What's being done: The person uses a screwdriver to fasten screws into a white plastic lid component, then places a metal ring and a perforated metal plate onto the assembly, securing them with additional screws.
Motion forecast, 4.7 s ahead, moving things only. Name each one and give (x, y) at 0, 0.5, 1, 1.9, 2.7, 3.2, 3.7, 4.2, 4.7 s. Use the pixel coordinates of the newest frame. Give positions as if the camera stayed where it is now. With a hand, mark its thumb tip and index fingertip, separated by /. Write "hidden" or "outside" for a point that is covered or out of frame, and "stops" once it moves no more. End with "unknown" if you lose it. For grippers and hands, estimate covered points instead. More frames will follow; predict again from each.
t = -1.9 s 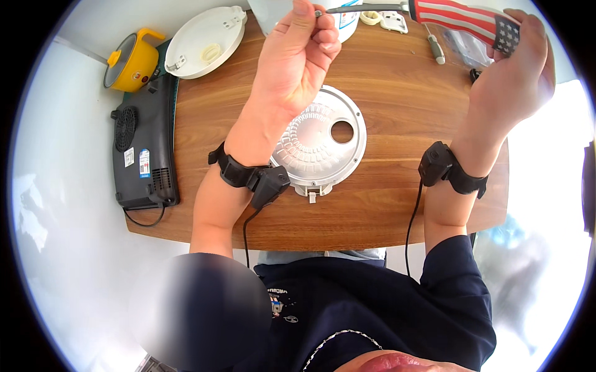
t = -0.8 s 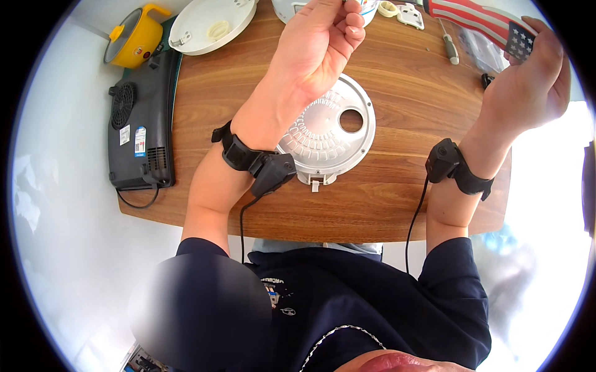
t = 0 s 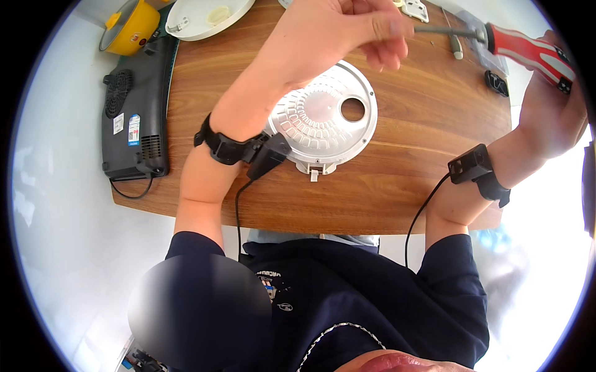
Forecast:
flag-patterned screwdriver: (505, 42) (412, 104) (346, 132) (392, 135) (396, 136) (386, 138) (366, 79) (375, 74) (377, 82)
round white lid with perforated metal plate: (324, 113) (324, 113) (324, 113) (320, 115) (337, 122) (323, 115) (300, 88) stops
small metal screw: hidden hidden hidden hidden (357, 138) hidden hidden hidden (352, 95)
left hand: (403, 26)/(397, 26) (373, 143)/(386, 123) (334, 165)/(346, 145) (363, 139)/(371, 134) (357, 138)/(369, 132) (357, 166)/(372, 144) (355, 109)/(361, 97) (352, 91)/(350, 76) (359, 92)/(358, 82)

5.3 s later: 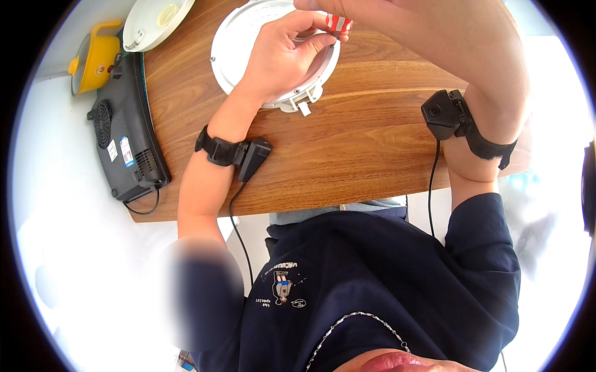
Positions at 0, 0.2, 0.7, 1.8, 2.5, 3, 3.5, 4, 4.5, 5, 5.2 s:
flag-patterned screwdriver: (339, 22) (338, 20) (333, 25) hidden outside hidden hidden outside (283, 14) (287, 15) (293, 11)
small metal screw: hidden hidden hidden hidden hidden hidden hidden (250, 27) (284, 75) (306, 92) (306, 93)
left hand: (337, 42)/(341, 32) (330, 43)/(333, 33) (336, 37)/(340, 17) (322, 26)/(326, 14) outside outside outside (243, 29)/(249, 25) (273, 80)/(279, 74) (297, 92)/(300, 89) (299, 92)/(299, 90)

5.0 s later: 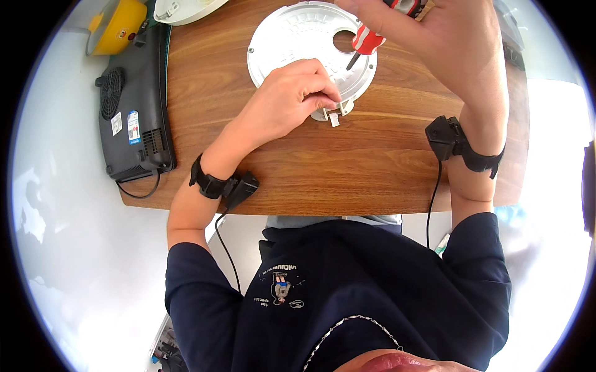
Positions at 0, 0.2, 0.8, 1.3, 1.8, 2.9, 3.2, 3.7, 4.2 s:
flag-patterned screwdriver: (372, 35) (377, 33) (374, 34) (374, 36) (375, 40) (372, 47) (375, 49) (363, 69) (353, 61)
right hand: (357, 1)/outside outside outside outside (356, 1)/outside (355, 6)/outside (351, 6)/outside (344, 43)/outside (325, 54)/(328, 11)

